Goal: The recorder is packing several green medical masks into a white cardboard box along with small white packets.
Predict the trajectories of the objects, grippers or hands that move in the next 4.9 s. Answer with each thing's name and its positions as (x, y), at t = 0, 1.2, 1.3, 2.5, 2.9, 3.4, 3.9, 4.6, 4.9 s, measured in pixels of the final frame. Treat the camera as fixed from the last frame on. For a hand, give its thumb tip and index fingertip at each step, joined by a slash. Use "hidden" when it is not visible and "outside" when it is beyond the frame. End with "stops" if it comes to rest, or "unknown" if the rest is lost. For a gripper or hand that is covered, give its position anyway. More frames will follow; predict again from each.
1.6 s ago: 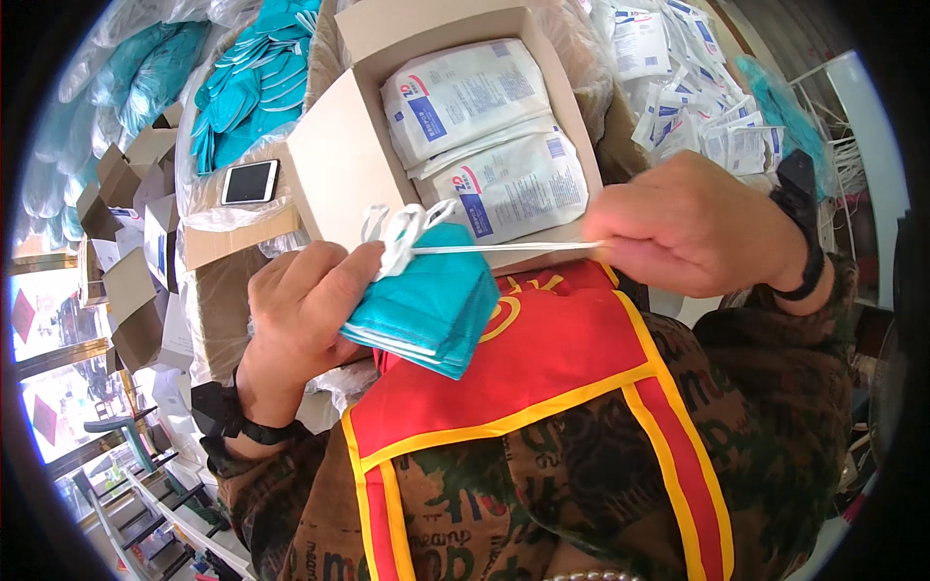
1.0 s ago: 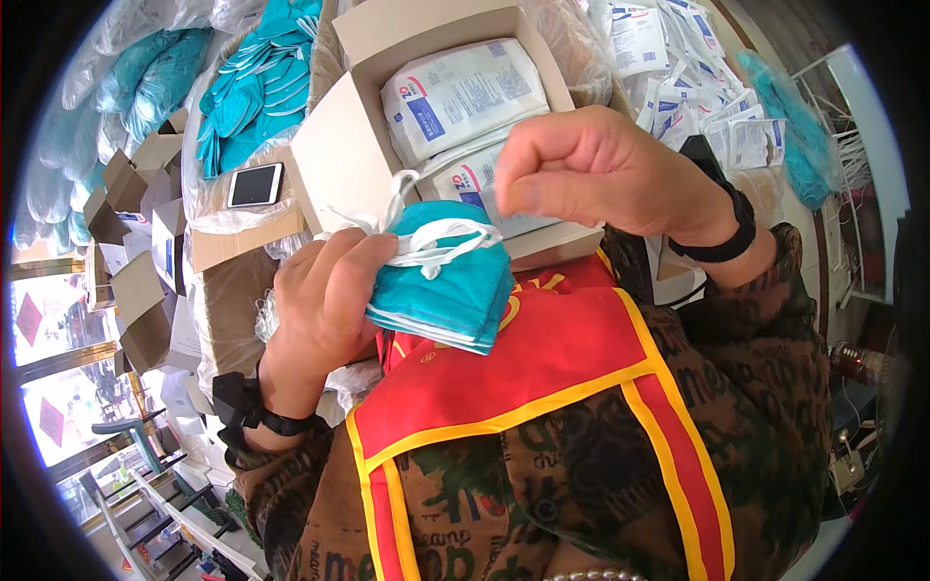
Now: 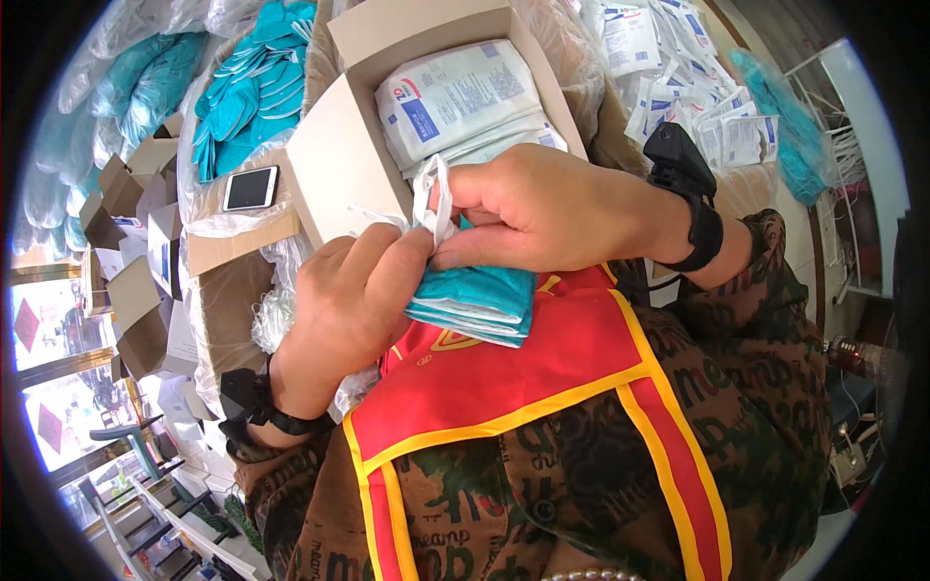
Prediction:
stack of teal masks: (472, 295) (184, 179) (181, 171) (380, 263) (237, 163) (210, 105) (192, 110) (187, 114) (182, 133)
bunch of white elastic straps: (430, 206) (331, 241) (339, 233) hidden (374, 251) (384, 237) (359, 223) stops
left hand: (413, 277)/(424, 235) (187, 219)/(214, 173) (194, 215)/(228, 164) (315, 272)/(313, 234) (222, 192)/(246, 144) (246, 144)/(274, 116) (215, 147)/(245, 119) (201, 156)/(230, 117) (184, 188)/(213, 142)
right hand: (449, 262)/(468, 233) (572, 124)/(567, 171) (513, 108)/(509, 154) (607, 237)/(635, 241) (531, 101)/(530, 146) (426, 164)/(449, 246) (452, 247)/(442, 265) (457, 203)/(457, 238) (482, 233)/(488, 257)

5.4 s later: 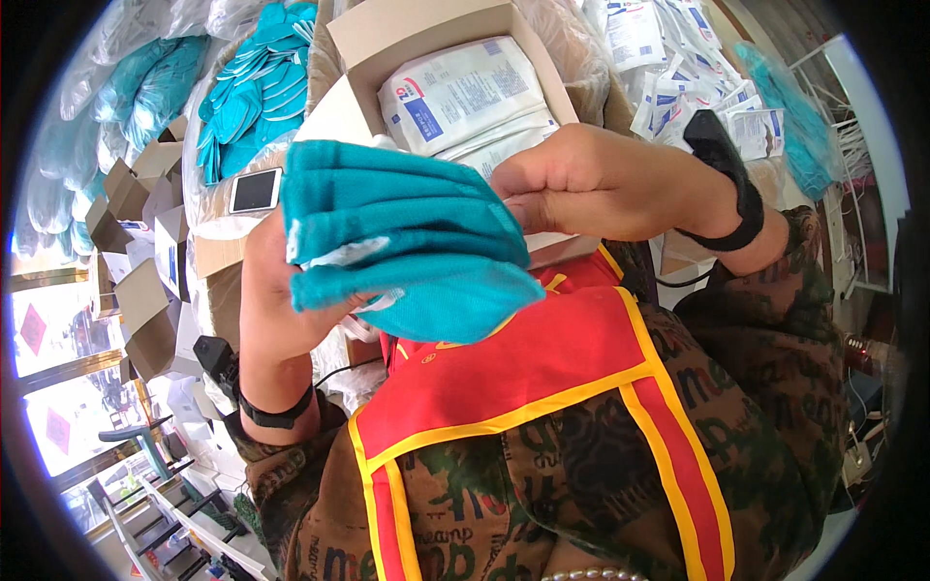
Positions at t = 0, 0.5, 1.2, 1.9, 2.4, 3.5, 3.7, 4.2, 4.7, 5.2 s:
stack of teal masks: (407, 240) (339, 233) (206, 176) (219, 92) (210, 99) (218, 103) (198, 117) (164, 138) (448, 310) (287, 259)
bunch of white elastic straps: (386, 214) (413, 208) (251, 257) (378, 206) (357, 201) (351, 203) (354, 211) (352, 223) (443, 242) (389, 225)
left hand: (387, 276)/(381, 218) (294, 241)/(286, 224) (196, 192)/(208, 168) (220, 130)/(259, 97) (217, 128)/(255, 108) (234, 140)/(268, 107) (185, 152)/(218, 124) (169, 170)/(203, 131) (382, 307)/(389, 255) (254, 288)/(242, 260)
right hand: (506, 224)/(509, 228) (620, 239)/(641, 263) (643, 120)/(642, 167) (430, 169)/(434, 266) (431, 256)/(409, 254) (411, 247)/(422, 272) (457, 244)/(464, 274) (462, 258)/(465, 287) (525, 256)/(558, 282) (684, 317)/(694, 324)

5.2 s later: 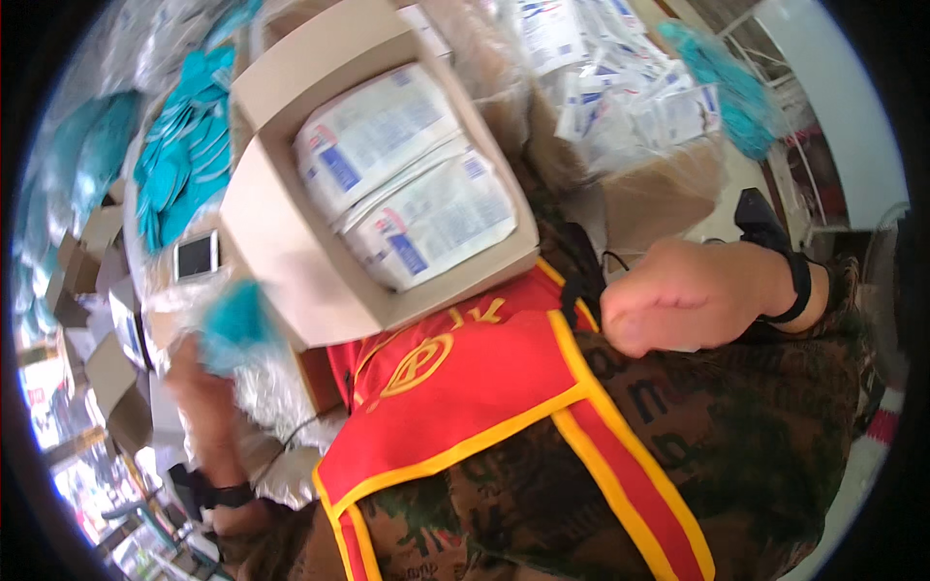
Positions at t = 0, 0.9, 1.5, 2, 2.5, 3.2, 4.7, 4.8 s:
stack of teal masks: (237, 322) (309, 300) (384, 288) (436, 185) (433, 210) (381, 224) (311, 191) (312, 182)
bunch of white elastic straps: (320, 287) (266, 269) (333, 242) (367, 291) (423, 326) (392, 286) (368, 299) (385, 308)
left hand: (211, 357)/(195, 331) (296, 312)/(260, 281) (371, 294)/(339, 253) (334, 284)/(326, 245) (380, 288)/(410, 247) (325, 275)/(332, 238) (301, 274)/(296, 261) (301, 260)/(301, 247)
right hand: (625, 344)/(640, 342) (697, 249)/(681, 246) (567, 220)/(549, 156) (464, 201)/(447, 161) (435, 167)/(401, 141) (440, 324)/(448, 312) (373, 273)/(346, 272) (356, 335)/(347, 323)

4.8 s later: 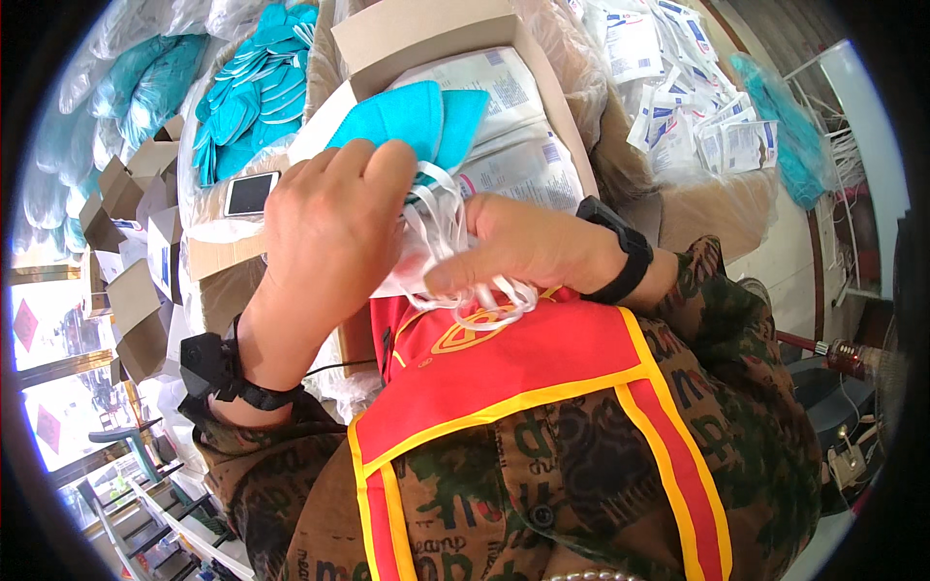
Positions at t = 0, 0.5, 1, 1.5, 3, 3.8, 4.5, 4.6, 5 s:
stack of teal masks: (410, 128) (503, 221) (448, 369) (417, 382) (422, 175) (480, 346) (398, 199) (417, 183) (435, 244)
bunch of white elastic straps: (458, 261) (482, 385) (672, 465) (693, 444) (508, 233) (575, 436) (512, 193) (500, 232) (542, 289)
left hand: (380, 201)/(388, 185) (468, 312)/(480, 267) (394, 420)/(383, 416) (364, 443)/(351, 425) (376, 199)/(395, 181) (432, 390)/(437, 366) (350, 257)/(338, 244) (366, 246)/(371, 232) (403, 290)/(410, 244)
right hand: (426, 281)/(412, 273) (501, 416)/(505, 379) (669, 507)/(691, 450) (694, 496)/(706, 447) (522, 146)/(485, 194) (592, 505)/(570, 490) (509, 211)/(499, 201) (486, 237)/(468, 228) (532, 358)/(515, 322)

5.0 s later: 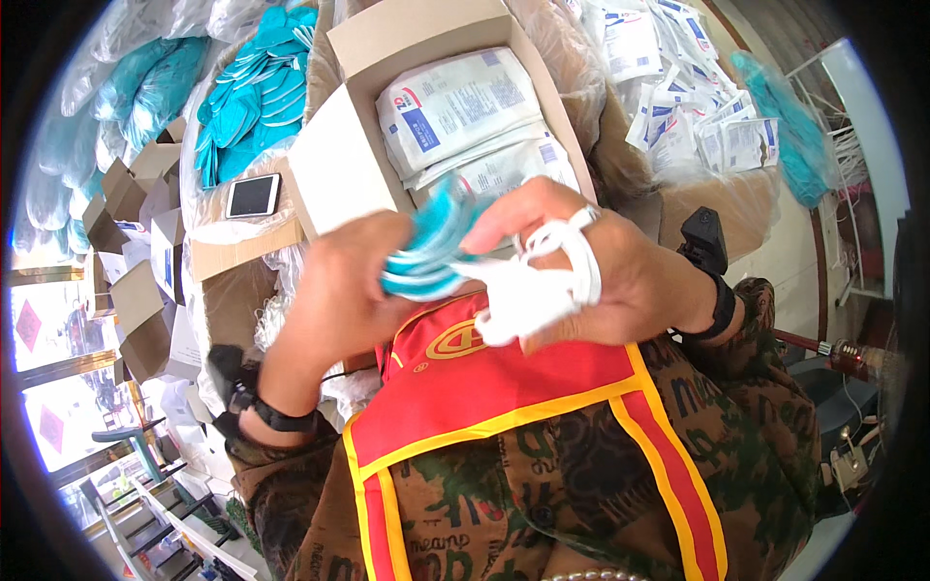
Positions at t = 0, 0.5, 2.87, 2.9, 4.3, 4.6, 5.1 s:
stack of teal masks: (433, 244) (271, 291) hidden hidden hidden hidden hidden
bunch of white elastic straps: (535, 288) (747, 225) hidden hidden hidden hidden hidden
left hand: (401, 289)/(408, 245) (269, 322)/(269, 299) (362, 279)/(364, 255) (410, 308)/(409, 273) (441, 212)/(446, 190) (418, 203)/(376, 153) (427, 214)/(414, 176)
right hand: (525, 356)/(507, 321) (746, 280)/(713, 231) (467, 277)/(460, 273) (467, 278)/(461, 275) (463, 276)/(465, 276) (478, 282)/(476, 278) (446, 123)/(435, 101)

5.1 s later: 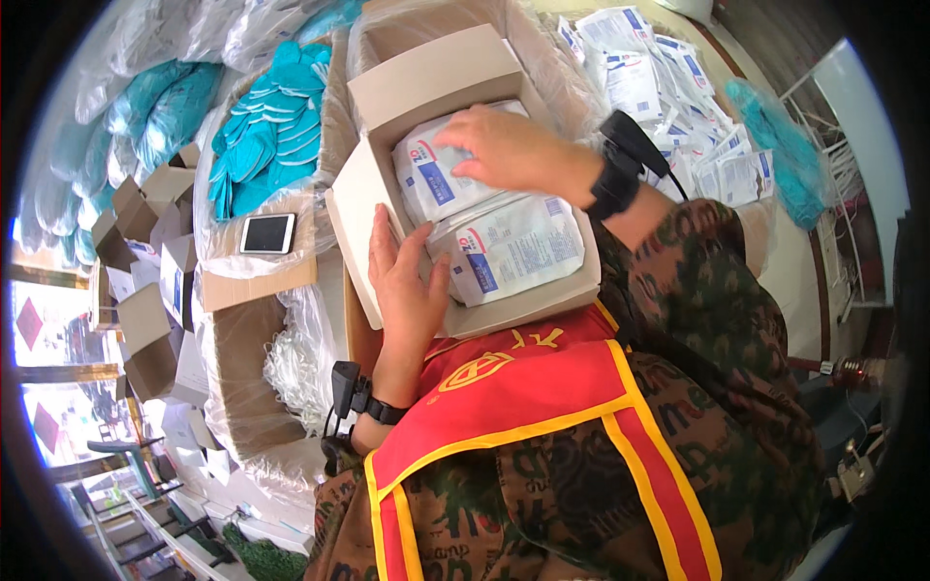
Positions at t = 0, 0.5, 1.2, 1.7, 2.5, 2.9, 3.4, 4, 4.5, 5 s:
bunch of white mask packets: (458, 160) (469, 176) (488, 215) (480, 262) (468, 270) (483, 289) (476, 294) (469, 308) (475, 309) (454, 305)
left hand: (438, 262)/(426, 226) (446, 261)/(437, 239) (406, 246)/(385, 222) (445, 236)/(443, 240) (377, 210)/(382, 223) (451, 262)/(450, 257) (437, 241)/(436, 250) (422, 241)/(416, 225) (435, 333)/(467, 266) (447, 338)/(471, 259)
right hand: (456, 175)/(446, 153) (479, 183)/(448, 133) (486, 209)/(470, 167) (506, 239)/(495, 221) (510, 388)/(506, 385) (490, 260)/(483, 241) (483, 287)/(483, 285) (494, 293)/(502, 283) (490, 290)/(486, 286) (478, 336)/(479, 334)

